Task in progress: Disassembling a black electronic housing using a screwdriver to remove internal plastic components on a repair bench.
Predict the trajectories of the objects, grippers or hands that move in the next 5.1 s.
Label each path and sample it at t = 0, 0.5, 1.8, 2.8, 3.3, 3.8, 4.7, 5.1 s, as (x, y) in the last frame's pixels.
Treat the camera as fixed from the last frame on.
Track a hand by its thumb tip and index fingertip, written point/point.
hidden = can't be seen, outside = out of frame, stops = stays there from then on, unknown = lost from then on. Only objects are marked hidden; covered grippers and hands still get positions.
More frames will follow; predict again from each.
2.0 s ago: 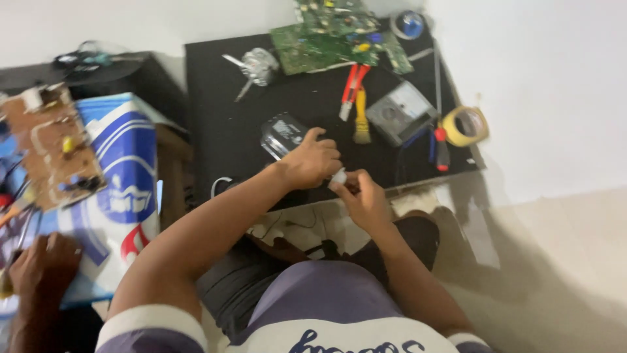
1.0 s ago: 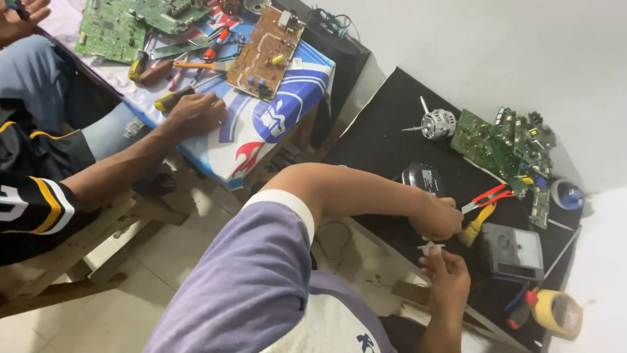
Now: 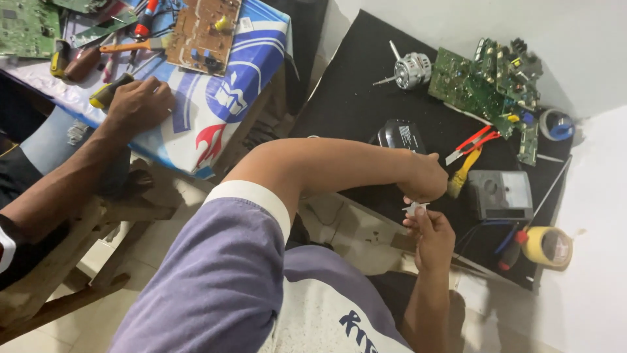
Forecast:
black fan motor housing with bracket: (404, 145) (402, 145) (401, 147) (399, 144) (399, 143) (401, 142) (410, 161) (415, 171)
left hand: (410, 195)/(411, 197) (409, 198)/(410, 197) (410, 198)/(419, 194) (407, 196)/(435, 198) (415, 192)/(443, 200) (420, 198)/(449, 198) (323, 250)/(329, 242) (337, 240)/(323, 239)
right hand: (420, 209)/(421, 213) (411, 211)/(424, 213) (423, 208)/(414, 215) (432, 215)/(430, 211) (409, 216)/(415, 225) (362, 254)/(361, 258) (356, 270)/(359, 266) (361, 273)/(365, 269)

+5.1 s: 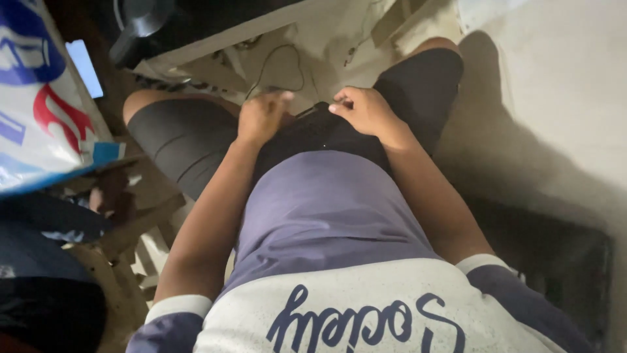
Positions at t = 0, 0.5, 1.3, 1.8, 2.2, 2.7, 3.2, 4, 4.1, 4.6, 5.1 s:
grey power cable: (118, 14) (118, 14) (266, 55) (282, 57) (291, 58) (328, 59) (272, 68) (278, 127) (300, 70) (336, 41) outside
left hand: (286, 99)/(277, 111) (183, 59)/(158, 43) (315, 83)/(295, 49) (289, 77)/(291, 69) (288, 61)/(279, 65) (253, 54)/(261, 72) (262, 73)/(270, 71) (198, 44)/(207, 23) (207, 42)/(224, 26) (289, 72)/(278, 69) outside
right hand: (335, 107)/(337, 100) (340, 103)/(343, 96) (309, 102)/(313, 86) (322, 105)/(314, 90) unknown

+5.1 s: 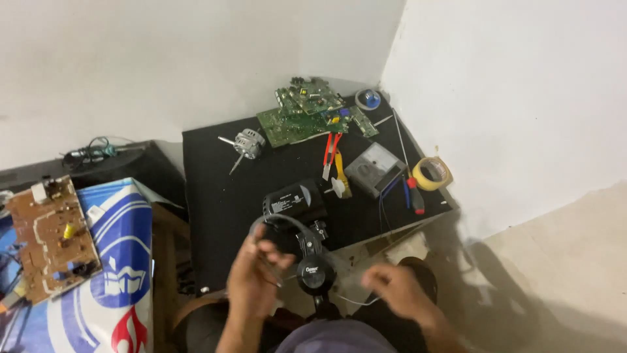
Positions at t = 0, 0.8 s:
left hand: (258, 249)/(267, 234) (229, 261)/(229, 260)
right hand: (365, 285)/(362, 288) (406, 260)/(400, 256)

